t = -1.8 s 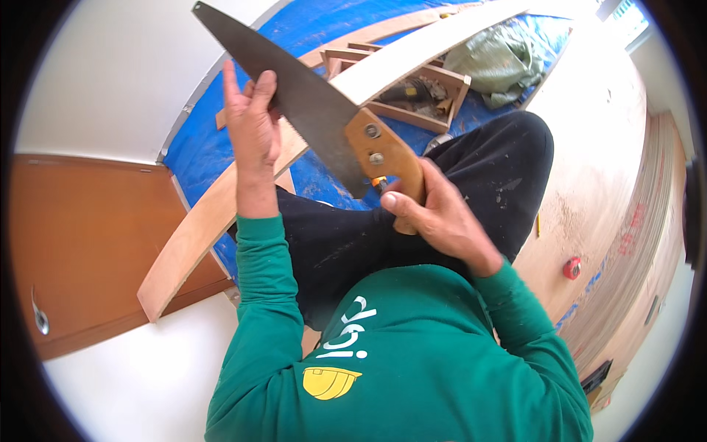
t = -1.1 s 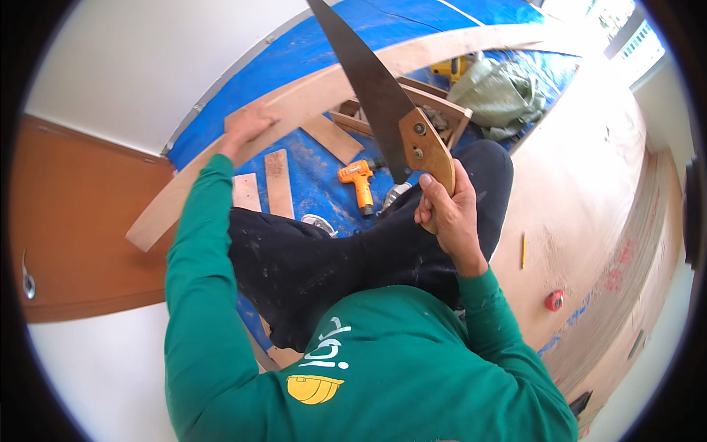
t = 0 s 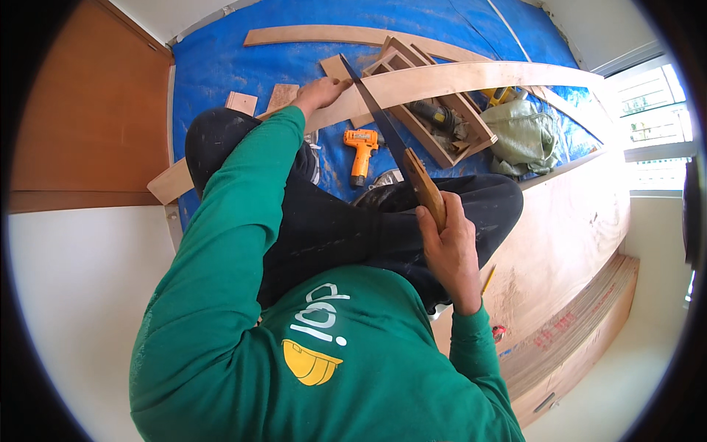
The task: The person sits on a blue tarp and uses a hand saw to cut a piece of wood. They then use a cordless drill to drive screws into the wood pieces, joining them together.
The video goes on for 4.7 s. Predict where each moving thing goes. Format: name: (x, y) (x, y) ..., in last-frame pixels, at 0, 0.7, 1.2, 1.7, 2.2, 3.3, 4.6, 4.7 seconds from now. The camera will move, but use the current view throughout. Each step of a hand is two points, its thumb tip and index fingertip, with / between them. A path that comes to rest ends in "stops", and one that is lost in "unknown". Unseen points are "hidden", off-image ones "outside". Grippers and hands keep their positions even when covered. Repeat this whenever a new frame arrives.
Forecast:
hand saw with wooden handle: (398, 149) (416, 139) (402, 155) (397, 140) (398, 138) (425, 164) (430, 149) (425, 144)
left hand: (352, 79)/(338, 87) (349, 78)/(338, 82) (351, 77)/(337, 83) (352, 78)/(337, 83) (349, 80)/(335, 88) (357, 88)/(348, 73) (356, 95)/(347, 78) (356, 95)/(347, 79)
right hand: (422, 209)/(435, 199) (439, 206)/(451, 188) (433, 219)/(444, 198) (434, 206)/(443, 184) (431, 201)/(439, 180) (462, 226)/(466, 198) (465, 187)/(461, 174) (462, 181)/(459, 168)

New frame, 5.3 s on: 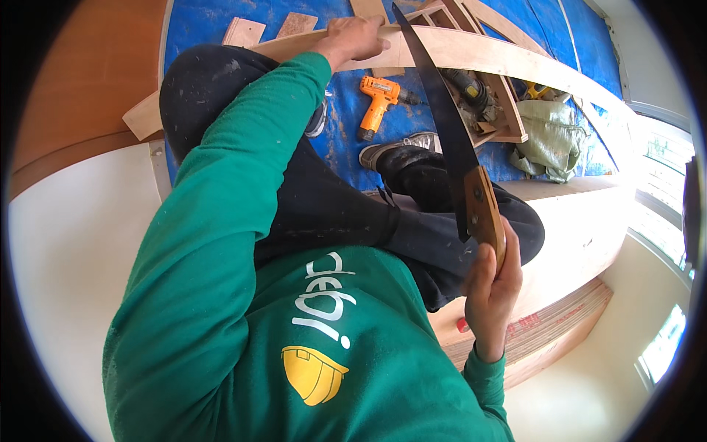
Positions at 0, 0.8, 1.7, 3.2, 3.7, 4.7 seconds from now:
hand saw with wooden handle: (457, 149) (422, 56) (429, 81) (422, 64) (451, 137) (417, 59)
right hand: (485, 221)/(488, 195) (445, 91)/(450, 81) (458, 144)/(461, 126) (447, 113)/(453, 98) (478, 201)/(483, 176) (438, 111)/(446, 96)

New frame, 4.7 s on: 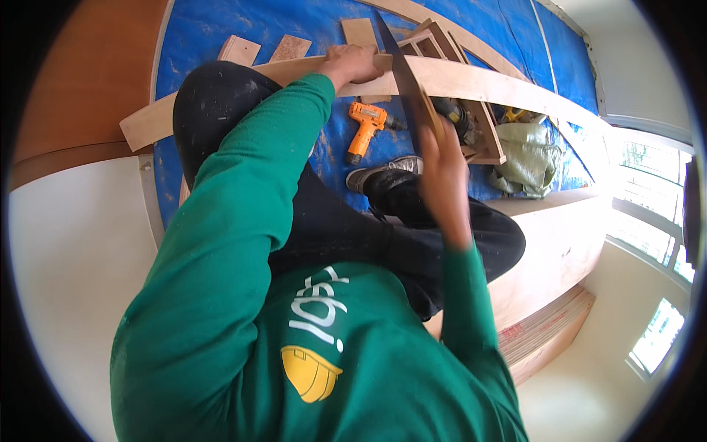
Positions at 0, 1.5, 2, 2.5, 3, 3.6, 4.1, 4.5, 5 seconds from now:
hand saw with wooden handle: (411, 91) (427, 134) (443, 176) (429, 146) (408, 90) (408, 92) (400, 71) (427, 143) (446, 179)
right hand: (429, 139)/(435, 125) (446, 188)/(452, 170) (470, 234)/(472, 214) (458, 211)/(462, 192) (423, 133)/(428, 122) (427, 136)/(431, 125) (414, 104)/(419, 98) (452, 195)/(457, 176) (472, 244)/(474, 225)

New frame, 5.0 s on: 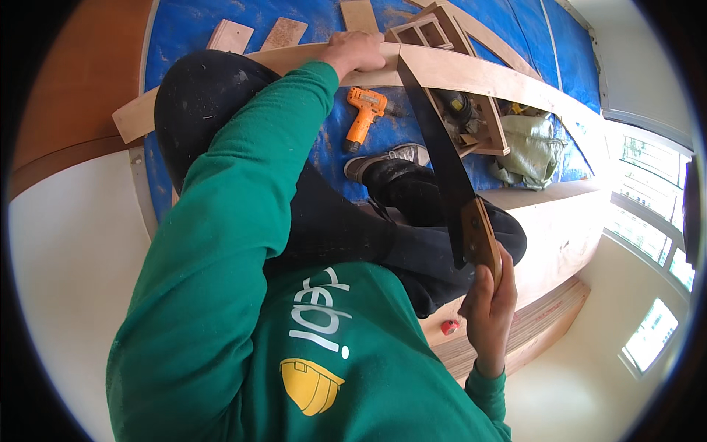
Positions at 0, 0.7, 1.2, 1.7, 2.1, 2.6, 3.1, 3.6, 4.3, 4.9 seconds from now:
hand saw with wooden handle: (452, 177) (440, 147) (451, 170) (439, 150) (411, 78) (409, 74) (424, 128) (439, 182) (415, 98) (413, 94)
left hand: (372, 61)/(375, 48) (380, 60)/(374, 46) (382, 66)/(376, 51) (384, 64)/(375, 50) (387, 53)/(375, 47) stops
right hand: (476, 246)/(479, 225) (468, 205)/(470, 187) (476, 231)/(477, 212) (466, 209)/(468, 193) (424, 117)/(429, 108) (420, 109)/(431, 101) (442, 175)/(449, 159) (458, 250)/(467, 223) (427, 138)/(436, 124) (430, 137)/(437, 124)

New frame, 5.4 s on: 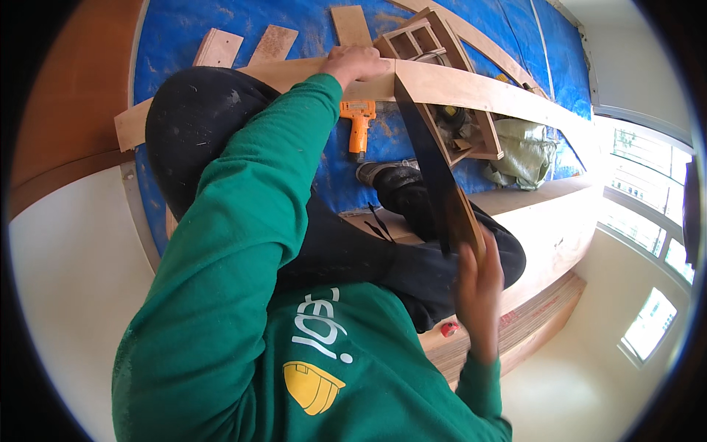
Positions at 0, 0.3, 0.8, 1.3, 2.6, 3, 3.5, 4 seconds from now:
hand saw with wooden handle: (436, 171) (404, 77) (457, 214) (445, 173) (454, 215) (422, 121) (419, 96) (428, 129)
long plywood strip: (382, 83) (380, 81) (383, 80) (385, 79) (382, 72) (378, 72) stops
left hand: (386, 63)/(372, 61) (383, 63)/(372, 56) (389, 71)/(376, 57) (391, 68)/(381, 56) (391, 37)/(368, 50) (392, 34)/(369, 46) stops
right hand: (462, 228)/(465, 212) (412, 101)/(419, 98) (478, 280)/(484, 256) (471, 238)/(472, 217) (469, 279)/(476, 254) (432, 163)/(439, 150) (428, 143)/(436, 132) (435, 177)/(446, 162)

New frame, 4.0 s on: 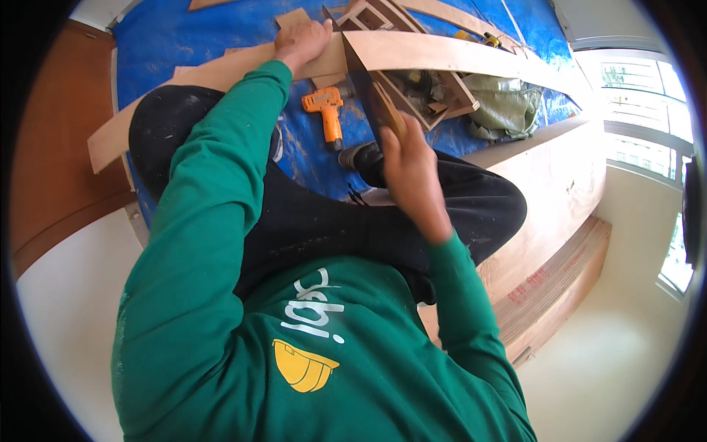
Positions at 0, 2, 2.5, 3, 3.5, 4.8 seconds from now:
hand saw with wooden handle: (369, 91) (384, 105) (367, 74) (360, 61) (369, 67) (548, 217)
long plywood strip: (327, 57) (325, 57) (325, 57) (317, 55) (245, 65) (150, 47)
right hand: (390, 133)/(400, 117) (410, 156)/(414, 136) (383, 111)/(390, 101) (372, 104)/(382, 93) (379, 114)/(388, 99) (528, 240)/(535, 238)

